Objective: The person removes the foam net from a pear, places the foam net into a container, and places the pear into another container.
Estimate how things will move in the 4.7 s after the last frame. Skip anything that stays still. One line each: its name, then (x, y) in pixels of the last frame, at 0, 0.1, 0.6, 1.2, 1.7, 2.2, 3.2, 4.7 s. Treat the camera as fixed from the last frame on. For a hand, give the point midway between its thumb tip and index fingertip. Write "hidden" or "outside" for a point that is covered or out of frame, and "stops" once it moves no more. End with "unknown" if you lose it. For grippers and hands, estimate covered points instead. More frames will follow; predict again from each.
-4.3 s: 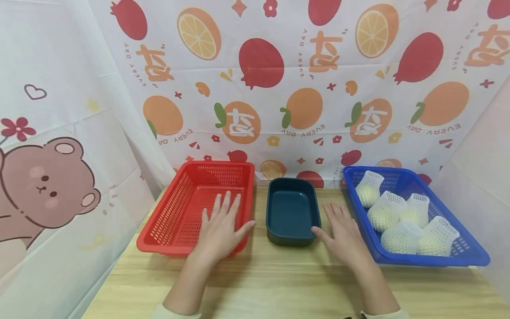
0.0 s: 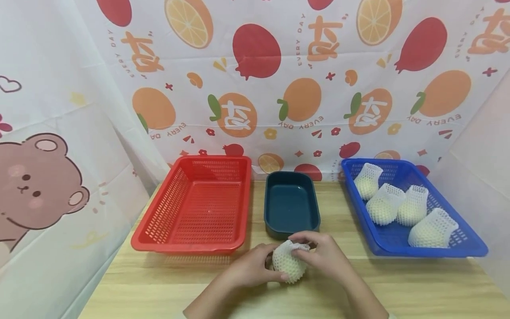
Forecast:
white foam net: (290, 261) (290, 260) (290, 259) (289, 257) (289, 254) (289, 250) (291, 223) (288, 211)
left hand: (275, 264) (274, 259) (274, 249) (275, 247) (278, 245) (277, 239) (281, 217) (280, 223)
right hand: (277, 248) (276, 248) (285, 248) (281, 247) (281, 243) (278, 239) (269, 229) (287, 219)

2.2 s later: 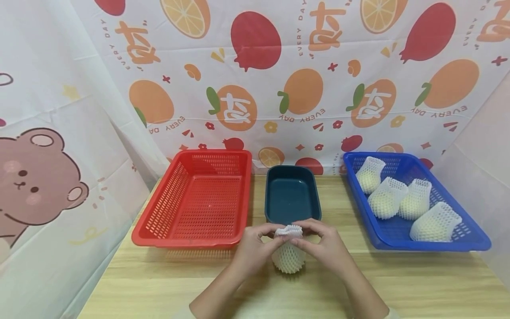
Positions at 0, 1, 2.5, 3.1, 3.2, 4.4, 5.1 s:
yellow pear: (288, 257) (289, 258) (289, 258) (289, 258) (289, 258) (289, 258) (279, 238)
white foam net: (288, 248) (291, 224) (289, 207) stops
left hand: (277, 235) (281, 213) (280, 218) (280, 216) (281, 215) (279, 247) (269, 220)
right hand: (278, 235) (269, 225) (287, 214) (284, 218) (284, 218) (282, 218) (263, 232)

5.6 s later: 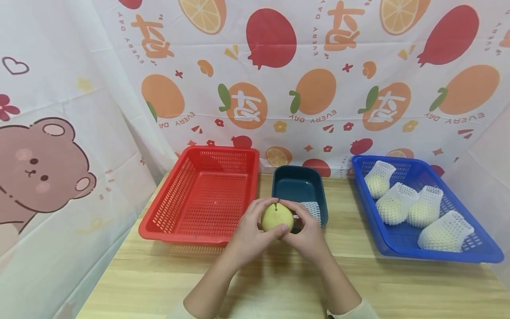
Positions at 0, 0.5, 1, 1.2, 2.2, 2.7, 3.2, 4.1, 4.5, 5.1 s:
yellow pear: (277, 220) (275, 220) (272, 218) (272, 218) (230, 204) (229, 223) (230, 225) stops
left hand: (270, 214) (268, 211) (266, 211) (267, 211) (224, 197) (223, 220) (224, 220) (225, 211) (234, 196) (344, 231)
right hand: (263, 217) (262, 217) (264, 216) (263, 216) (235, 221) (231, 233) (231, 233) (345, 186) (428, 196) (438, 217)

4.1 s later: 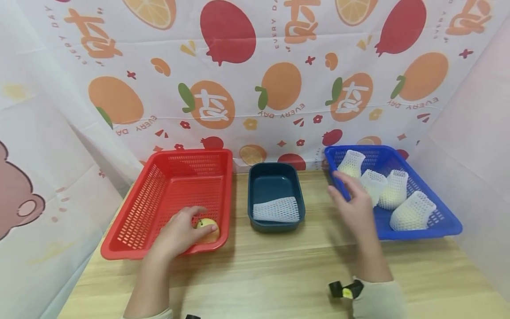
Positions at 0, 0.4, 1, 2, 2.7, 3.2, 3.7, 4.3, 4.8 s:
yellow pear: (409, 217) (409, 217) (409, 217) (411, 217) (410, 210) (363, 224) (322, 245) (302, 252) (300, 253)
white foam net: (413, 213) (413, 213) (412, 212) (412, 213) (411, 205) (361, 217) (319, 238) (300, 247) (299, 248)
left hand: (198, 219) (205, 203) (320, 226) (355, 236) (356, 233) (323, 228) (292, 231) (278, 238) (279, 244)
right hand: (318, 181) (396, 182) (406, 201) (410, 201) (410, 190) (349, 199) (299, 220) (280, 232) (279, 236)

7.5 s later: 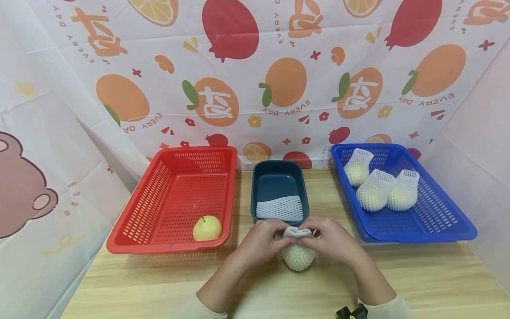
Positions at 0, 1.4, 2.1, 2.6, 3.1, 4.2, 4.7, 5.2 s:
white foam net: (298, 247) (297, 242) (296, 241) (295, 239) (295, 235) (293, 220) (286, 203) (278, 187)
left hand: (284, 240) (283, 240) (282, 238) (281, 236) (280, 231) (279, 224) (276, 207) (262, 184)
right hand: (283, 239) (283, 236) (281, 239) (281, 238) (280, 237) (280, 229) (275, 216) (282, 193)

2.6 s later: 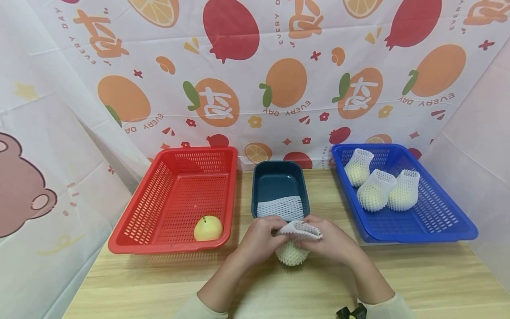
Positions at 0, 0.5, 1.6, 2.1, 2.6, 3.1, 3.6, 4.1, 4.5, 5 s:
white foam net: (296, 239) (295, 235) (294, 220) (286, 203) (279, 187) (285, 182) (275, 184) (274, 187) stops
left hand: (282, 236) (281, 231) (279, 224) (276, 207) (263, 184) (254, 181) (271, 198) (272, 203) (272, 205) (280, 208)
right hand: (282, 238) (281, 237) (280, 229) (276, 216) (282, 193) (290, 180) (275, 179) (273, 178) (269, 198) (272, 201)

